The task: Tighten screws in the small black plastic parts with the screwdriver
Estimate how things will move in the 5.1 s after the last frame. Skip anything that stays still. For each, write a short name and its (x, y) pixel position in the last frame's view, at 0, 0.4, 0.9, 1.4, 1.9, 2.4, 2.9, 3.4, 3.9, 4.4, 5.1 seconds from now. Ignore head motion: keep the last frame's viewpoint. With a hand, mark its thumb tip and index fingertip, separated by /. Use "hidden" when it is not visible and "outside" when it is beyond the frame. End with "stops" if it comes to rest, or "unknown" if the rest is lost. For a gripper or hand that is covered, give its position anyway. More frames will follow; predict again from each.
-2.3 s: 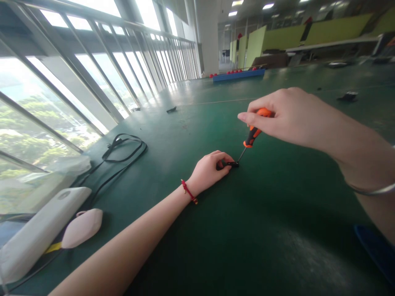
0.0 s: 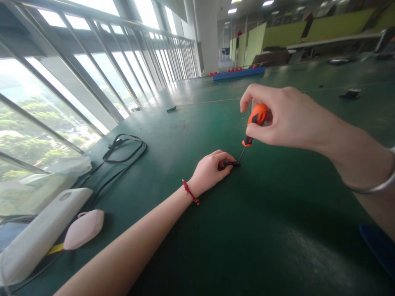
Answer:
left hand: (230, 167)/(236, 164) (230, 168)/(235, 164) (230, 168)/(235, 164) (230, 168)/(236, 164) (231, 167)/(236, 164) (230, 167)/(235, 164) (231, 168)/(232, 163) (232, 168)/(225, 169) (227, 166)/(233, 160) (232, 167)/(233, 165) (232, 167)/(233, 165)
right hand: (246, 125)/(246, 120) (244, 123)/(250, 124) (246, 122)/(246, 114) (247, 120)/(250, 120) (242, 115)/(250, 122) (244, 121)/(247, 119) (245, 121)/(248, 120) (252, 111)/(260, 119) (249, 114)/(257, 124) (248, 114)/(256, 124) (247, 119)/(252, 122)

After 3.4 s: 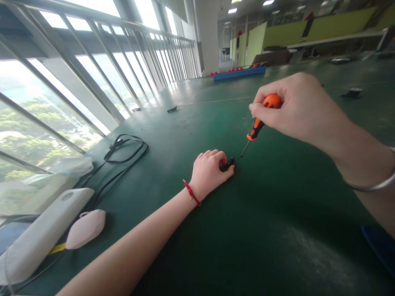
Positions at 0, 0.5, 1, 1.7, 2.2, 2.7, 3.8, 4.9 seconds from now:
orange and black screwdriver: (256, 129) (253, 132) (254, 132) (253, 133) (253, 134) (252, 134) stops
left hand: (232, 168)/(226, 169) (228, 166)/(234, 160) (232, 167)/(234, 165) stops
right hand: (252, 111)/(260, 119) (249, 114)/(257, 124) (249, 114)/(256, 124) (248, 119)/(252, 122) (251, 117)/(251, 117) (248, 118)/(250, 120) (245, 120)/(252, 127) (245, 126)/(248, 124)

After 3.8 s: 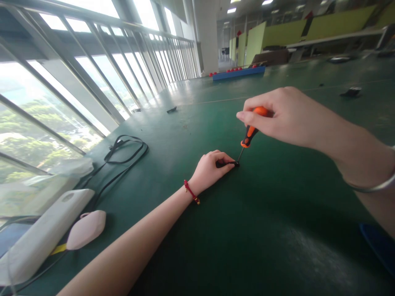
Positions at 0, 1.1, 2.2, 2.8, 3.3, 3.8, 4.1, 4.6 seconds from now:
orange and black screwdriver: (249, 136) (250, 138) (253, 136) (253, 139) (252, 138) (257, 140) (250, 132) (245, 155)
right hand: (244, 120)/(251, 127) (245, 127)/(247, 124) (244, 121)/(249, 124) (245, 127)/(246, 127) (243, 127)/(245, 126) (245, 138)/(254, 146) (245, 142)/(242, 141) (242, 169)/(240, 164)

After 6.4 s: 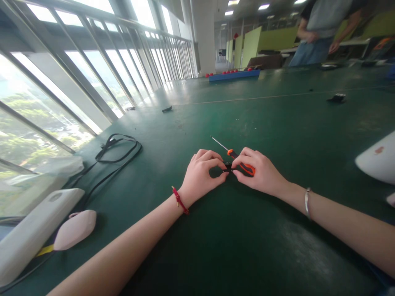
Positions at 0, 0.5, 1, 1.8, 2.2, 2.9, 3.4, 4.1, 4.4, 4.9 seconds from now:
orange and black screwdriver: (235, 157) (240, 153) (239, 154) (238, 155) (238, 155) (239, 155) (245, 152) (265, 116) (271, 122) (252, 136)
small black plastic part: (227, 168) (225, 165) (128, 164) (126, 167) (126, 169) (126, 170) (127, 169) (135, 167) (219, 165) (230, 167)
left hand: (226, 173)/(226, 172) (224, 169)/(224, 169) (131, 168)/(127, 167) (128, 170)/(124, 170) (129, 172)/(124, 172) (128, 172)/(123, 171) (125, 172)/(124, 171) (141, 170)/(139, 170) (219, 169)/(219, 167) (231, 170)/(234, 168)
right hand: (236, 171)/(234, 169) (243, 162)/(238, 166) (241, 164)/(237, 167) (240, 165)/(236, 166) (241, 165)/(236, 166) (241, 165)/(236, 166) (239, 164)/(241, 158) (259, 102)/(262, 112) (264, 98)/(274, 109) (242, 122)/(253, 129)

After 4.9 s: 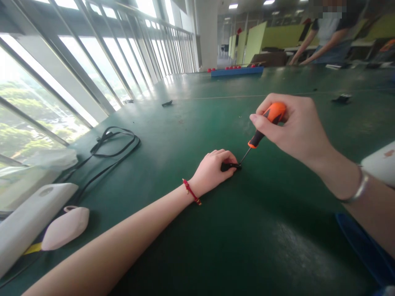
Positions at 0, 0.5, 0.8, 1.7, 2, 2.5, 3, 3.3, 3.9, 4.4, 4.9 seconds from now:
right hand: (249, 118)/(261, 127) (252, 118)/(263, 126) (257, 112)/(269, 123) (253, 117)/(263, 127) (255, 116)/(264, 123) (256, 116)/(266, 122) (258, 117)/(266, 124) (255, 116)/(265, 127) (263, 118)/(261, 122) (258, 120)/(265, 126) (258, 125)/(261, 120)

